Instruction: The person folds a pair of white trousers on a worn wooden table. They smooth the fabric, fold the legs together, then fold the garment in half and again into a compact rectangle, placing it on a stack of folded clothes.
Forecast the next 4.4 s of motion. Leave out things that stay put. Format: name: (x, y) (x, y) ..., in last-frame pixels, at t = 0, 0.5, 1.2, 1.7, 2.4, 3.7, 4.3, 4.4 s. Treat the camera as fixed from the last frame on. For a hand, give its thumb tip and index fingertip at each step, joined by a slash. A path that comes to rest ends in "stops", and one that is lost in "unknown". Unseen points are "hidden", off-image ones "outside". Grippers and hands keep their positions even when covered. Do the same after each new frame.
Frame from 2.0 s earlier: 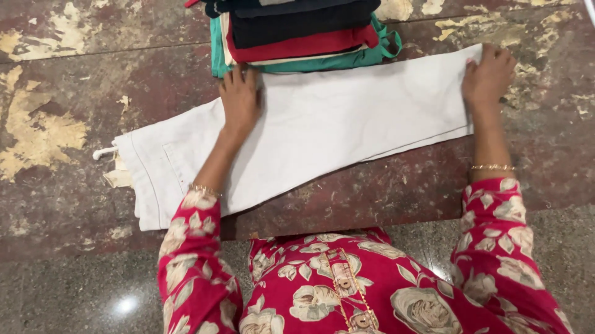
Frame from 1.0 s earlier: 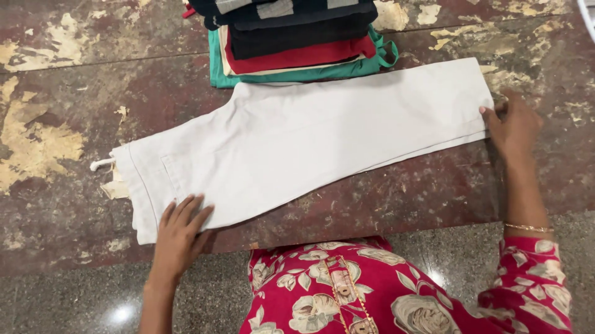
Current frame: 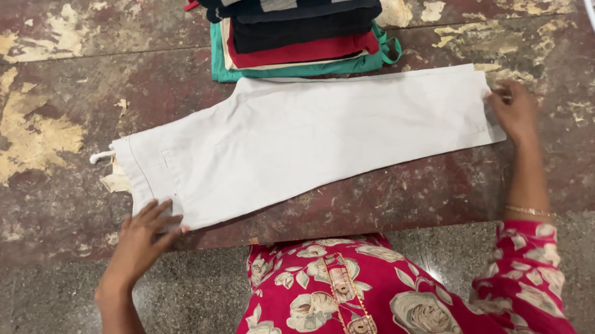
left hand: (184, 231)/(183, 220) (160, 204)/(153, 194) (162, 137)/(148, 134) (290, 163)/(282, 125) (107, 159)/(56, 143) (239, 123)/(235, 96) (262, 161)/(247, 131) (216, 164)/(189, 137)
right hand: (491, 96)/(500, 84) (490, 60)/(503, 60) (348, 135)/(347, 104) (414, 88)/(430, 64) (414, 88)/(430, 65) (419, 88)/(438, 62) (390, 119)/(399, 93) (428, 102)/(450, 76)

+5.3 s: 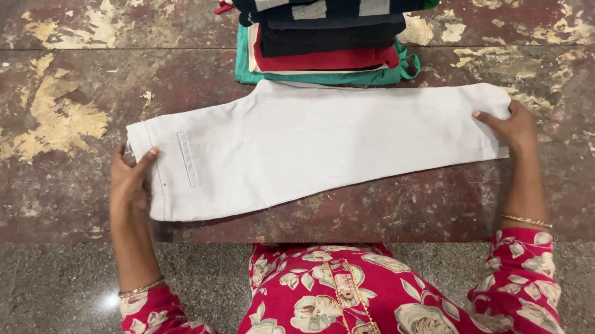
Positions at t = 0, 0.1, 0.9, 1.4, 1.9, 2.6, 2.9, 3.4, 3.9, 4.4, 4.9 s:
left hand: (155, 154)/(126, 148) (150, 154)/(131, 153) (163, 148)/(144, 142) (110, 147)/(90, 135) (272, 175)/(257, 142) (262, 146)/(238, 115) (287, 101)/(291, 89) (277, 78)/(276, 75) (287, 86)/(284, 81) (298, 93)/(293, 72) (277, 116)/(268, 90)
right hand: (478, 116)/(496, 112) (477, 114)/(496, 111) (480, 100)/(500, 93) (545, 87)/(563, 74) (408, 145)/(420, 114) (415, 131)/(437, 107) (398, 99)/(401, 87) (389, 98)/(399, 96) (391, 96)/(400, 96) (378, 108)/(379, 90) (424, 116)/(442, 91)

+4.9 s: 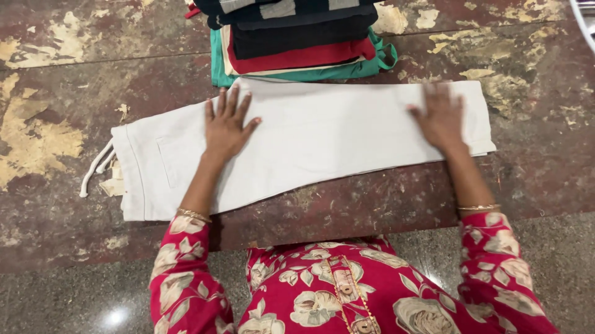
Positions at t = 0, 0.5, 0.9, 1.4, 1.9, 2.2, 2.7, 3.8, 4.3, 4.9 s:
white drawstring trousers: (301, 135) (301, 135) (305, 136) (303, 140) (303, 137) (307, 137) (314, 144) stops
left hand: (261, 117)/(249, 90) (207, 167)/(198, 144) (197, 218)/(202, 207) (180, 219)/(184, 206) (151, 219)/(151, 206) (132, 217)/(143, 208) (146, 245)/(139, 228) (137, 226)/(139, 216) (138, 219)/(138, 215) (133, 215)/(139, 210)
right hand: (409, 106)/(426, 79) (508, 123)/(515, 108) (504, 150)/(510, 142) (483, 162)/(492, 170) (479, 158)/(521, 137) (486, 161)/(523, 136) (491, 157)/(521, 143) (517, 157)/(518, 137) (503, 160)/(504, 147) (499, 172)/(500, 161)

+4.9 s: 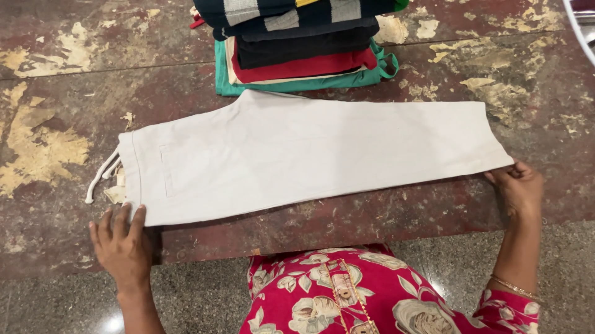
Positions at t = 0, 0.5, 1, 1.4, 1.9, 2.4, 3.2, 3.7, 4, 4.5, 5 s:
white drawstring trousers: (313, 148) (310, 150) (306, 150) (306, 148) (301, 148) (297, 149) (302, 142) (309, 134) (311, 133) (311, 135) (312, 138)
left hand: (136, 215)/(142, 211) (137, 223)/(141, 212) (137, 231)/(143, 209) (137, 170)/(124, 177) (124, 169)/(113, 167) (122, 175)/(106, 176) (127, 169)/(113, 167) (241, 94)/(224, 81) (249, 91)/(237, 92) (255, 86)/(245, 81) (255, 197)/(250, 179)
right hand: (493, 170)/(494, 159) (499, 162)/(488, 158) (486, 147)/(494, 138) (468, 112)/(481, 107) (469, 108)/(478, 104) (468, 103)/(477, 99) (476, 90)/(481, 87) (460, 102)/(468, 94) (481, 102)/(491, 90) (467, 98)/(480, 92) (488, 145)/(500, 136)

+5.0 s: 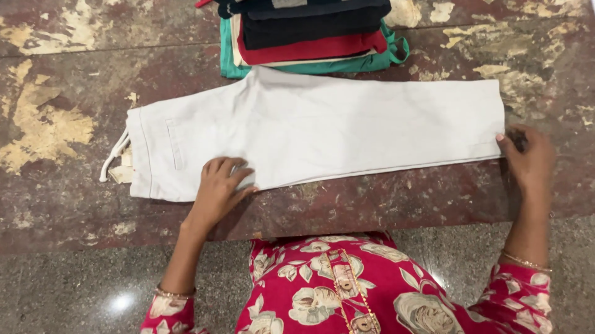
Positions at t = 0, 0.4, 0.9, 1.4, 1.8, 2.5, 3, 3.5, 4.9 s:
left hand: (256, 186)/(252, 168) (234, 179)/(234, 170) (222, 187)/(223, 173) (145, 183)/(155, 175) (151, 200)/(137, 173) (137, 215)/(137, 193) (160, 189)/(135, 183) (153, 166)/(132, 167) (159, 130)/(119, 114)
right hand: (501, 139)/(515, 131) (519, 154)/(527, 140) (500, 160)/(522, 138) (518, 156)/(543, 138) (519, 158)/(527, 142) (514, 158)/(528, 144) (482, 139)/(510, 124) (491, 128)/(510, 113) (532, 95)/(546, 83)

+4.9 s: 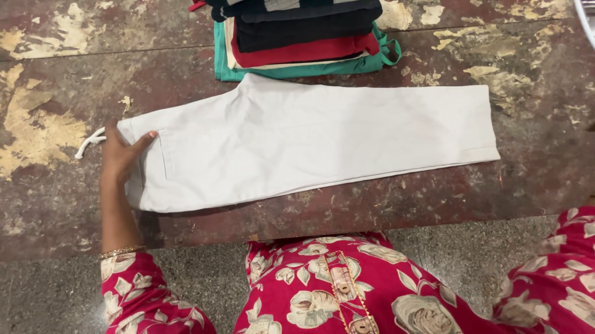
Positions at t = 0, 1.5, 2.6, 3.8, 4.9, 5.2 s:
white drawstring trousers: (309, 136) (307, 124) (304, 139) (302, 141) stops
left hand: (154, 135)/(114, 119) (139, 133)/(131, 123) (111, 196)/(126, 180) (162, 118)/(147, 107) (130, 129)/(128, 125) (142, 116)/(134, 111)
right hand: (520, 97)/(533, 85) (465, 81)/(469, 71) (505, 121)/(487, 119) (449, 78)/(471, 59) (474, 84)/(478, 76) (461, 74)/(470, 68)

